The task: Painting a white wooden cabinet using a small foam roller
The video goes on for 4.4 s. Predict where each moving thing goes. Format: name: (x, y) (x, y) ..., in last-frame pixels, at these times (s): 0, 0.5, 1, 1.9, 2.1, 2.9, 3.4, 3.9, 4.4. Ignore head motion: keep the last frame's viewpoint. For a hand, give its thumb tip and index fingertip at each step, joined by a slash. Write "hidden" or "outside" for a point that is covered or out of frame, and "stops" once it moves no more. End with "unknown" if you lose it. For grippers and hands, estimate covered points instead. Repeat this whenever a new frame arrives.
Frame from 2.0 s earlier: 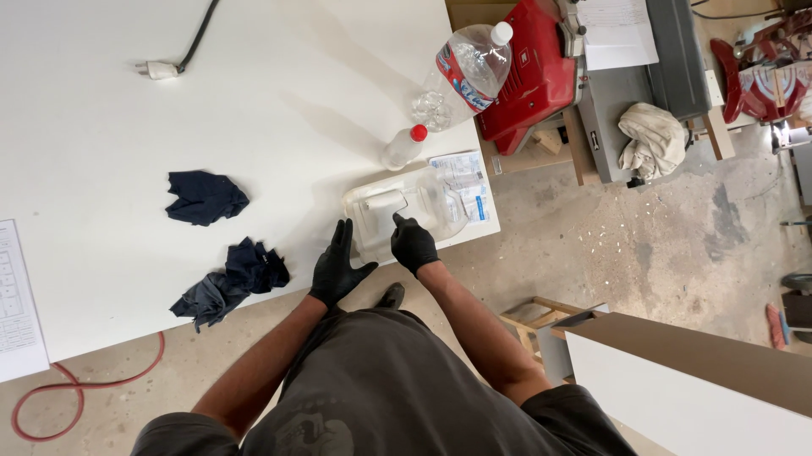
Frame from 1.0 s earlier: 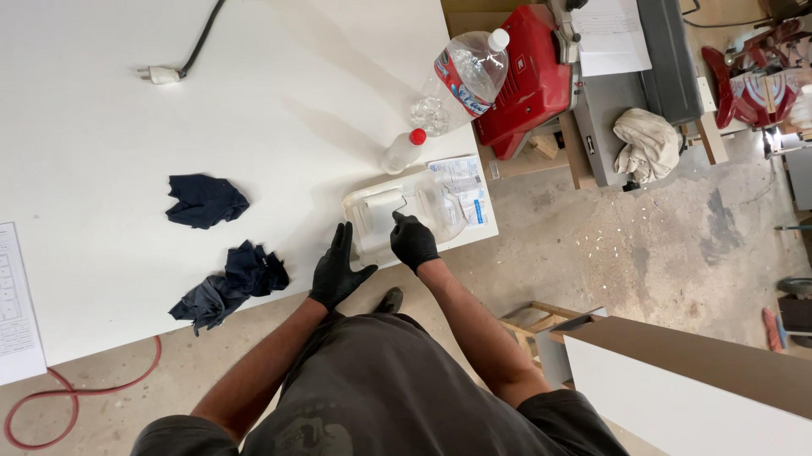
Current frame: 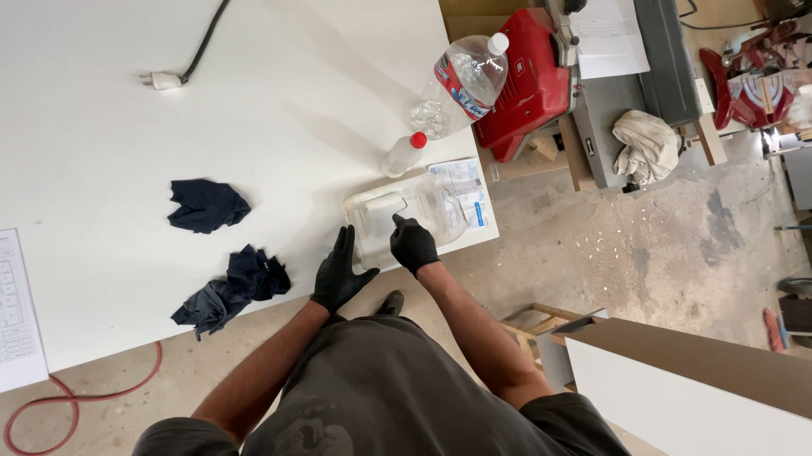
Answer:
small white foam paint roller: (386, 203) (387, 220) (413, 224) outside (584, 451) (567, 361) (562, 347) (572, 348) (616, 364)
left hand: (377, 271)/(350, 226) (380, 271)/(347, 225) (369, 269)/(357, 228) (483, 439)/(481, 434) (467, 395)/(485, 394) (515, 384)/(514, 388) (510, 376)/(512, 375) (507, 376)/(509, 376) (524, 389)/(524, 390)
right hand: (398, 230)/(394, 216) (401, 246)/(398, 235) (424, 267)/(424, 257) outside outside/(559, 455) (553, 367)/(551, 361) (548, 353)/(547, 347) (558, 354)/(557, 347) (598, 370)/(598, 363)

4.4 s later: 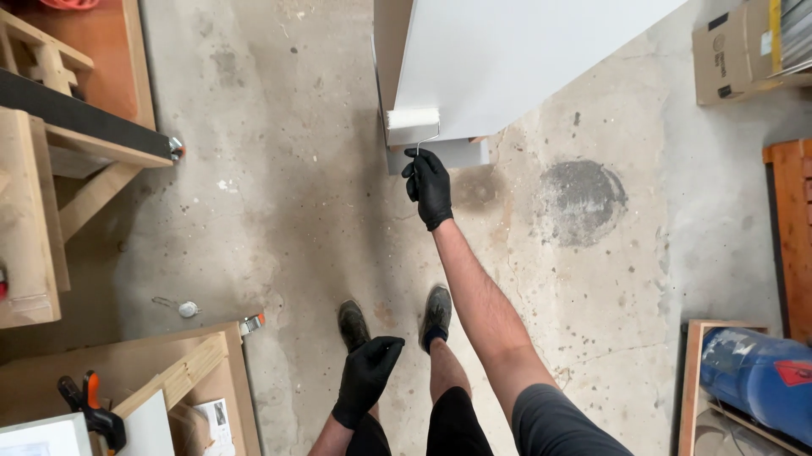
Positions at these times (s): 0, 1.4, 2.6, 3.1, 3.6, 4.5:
small white foam paint roller: (414, 119) hidden hidden (460, 31) (412, 129) (422, 148)
left hand: (398, 348)/(402, 342) (410, 388)/(415, 384) (417, 390)/(422, 380) (410, 361)/(415, 351) (393, 323)/(397, 309) (408, 309)/(413, 300)
right hand: (418, 157)/(407, 152) outside unknown

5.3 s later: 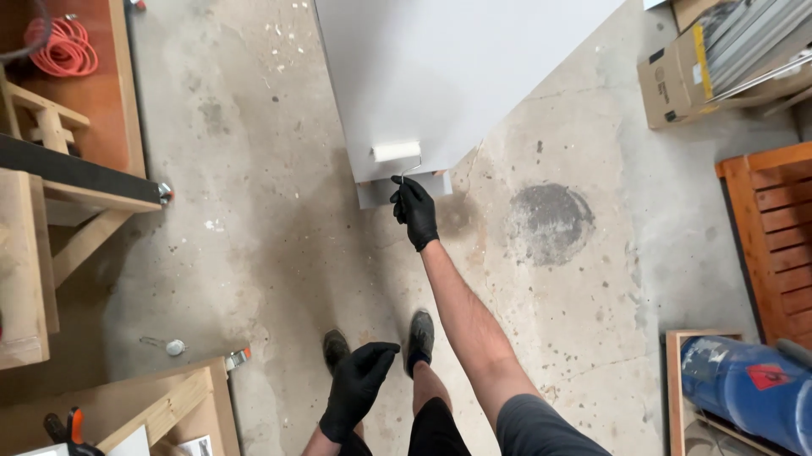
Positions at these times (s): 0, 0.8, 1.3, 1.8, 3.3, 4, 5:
small white foam paint roller: (397, 152) outside hidden hidden (392, 171) (399, 183) (422, 122)
left hand: (391, 356)/(396, 347) (382, 381)/(391, 377) (373, 384)/(386, 374) (376, 374)/(385, 367) (378, 338)/(386, 330) (384, 338)/(391, 332) (399, 354)/(404, 352)
right hand: (402, 186)/(394, 178) (431, 70)/(405, 48) unknown

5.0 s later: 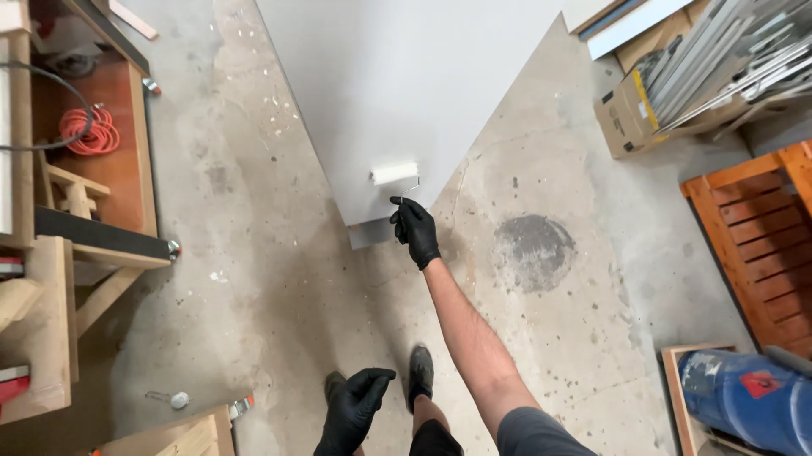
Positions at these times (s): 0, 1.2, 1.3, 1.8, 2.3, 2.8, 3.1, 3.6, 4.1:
small white foam paint roller: (396, 174) outside outside outside (388, 140) (383, 209) (383, 218) (397, 219) (400, 203)
left hand: (387, 376)/(392, 375) (387, 386)/(397, 380) (388, 385)/(397, 381) (394, 401)/(405, 398) (381, 394)/(390, 389) (373, 365)/(380, 357) (372, 359)/(380, 353) (380, 353)/(386, 349) (387, 352)/(394, 349)
right hand: (402, 205)/(392, 198) outside outside outside (394, 180)/(382, 169) (386, 229)/(381, 226) (388, 237)/(382, 234) (402, 237)/(396, 235) (406, 224)/(399, 222)

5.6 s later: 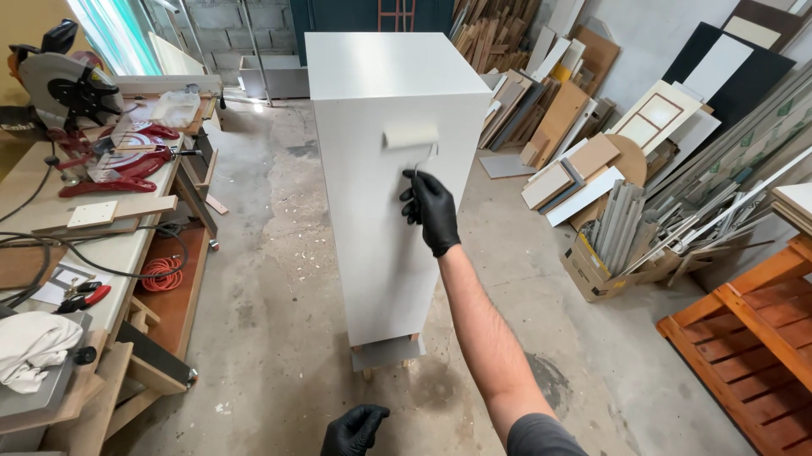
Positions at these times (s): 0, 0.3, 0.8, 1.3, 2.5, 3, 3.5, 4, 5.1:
small white foam paint roller: (411, 136) (413, 133) (407, 152) (338, 108) (357, 331) (363, 348) (386, 338) (385, 305) (397, 109)
left hand: (378, 412)/(387, 414) (380, 410)/(389, 413) (381, 414)/(391, 416) (363, 426)/(372, 425) outside unknown
right hand: (415, 176)/(405, 173) (416, 173)/(406, 168) (411, 189)/(401, 186) (348, 155)/(337, 149) (359, 347)/(354, 346) (367, 365)/(363, 365) (390, 353)/(387, 353) (387, 323)/(381, 322) (398, 153)/(388, 152)

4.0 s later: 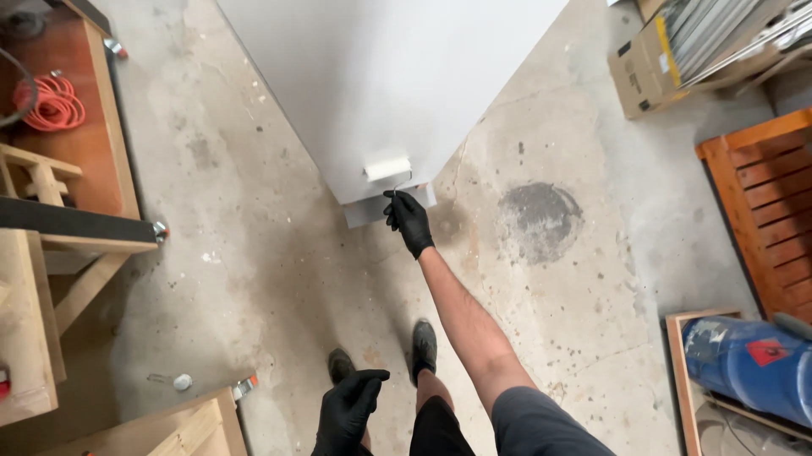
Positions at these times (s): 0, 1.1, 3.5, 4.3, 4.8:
small white foam paint roller: (388, 168) hidden (355, 190) (321, 44) hidden
left hand: (378, 377)/(386, 372) (374, 422)/(387, 408) unknown

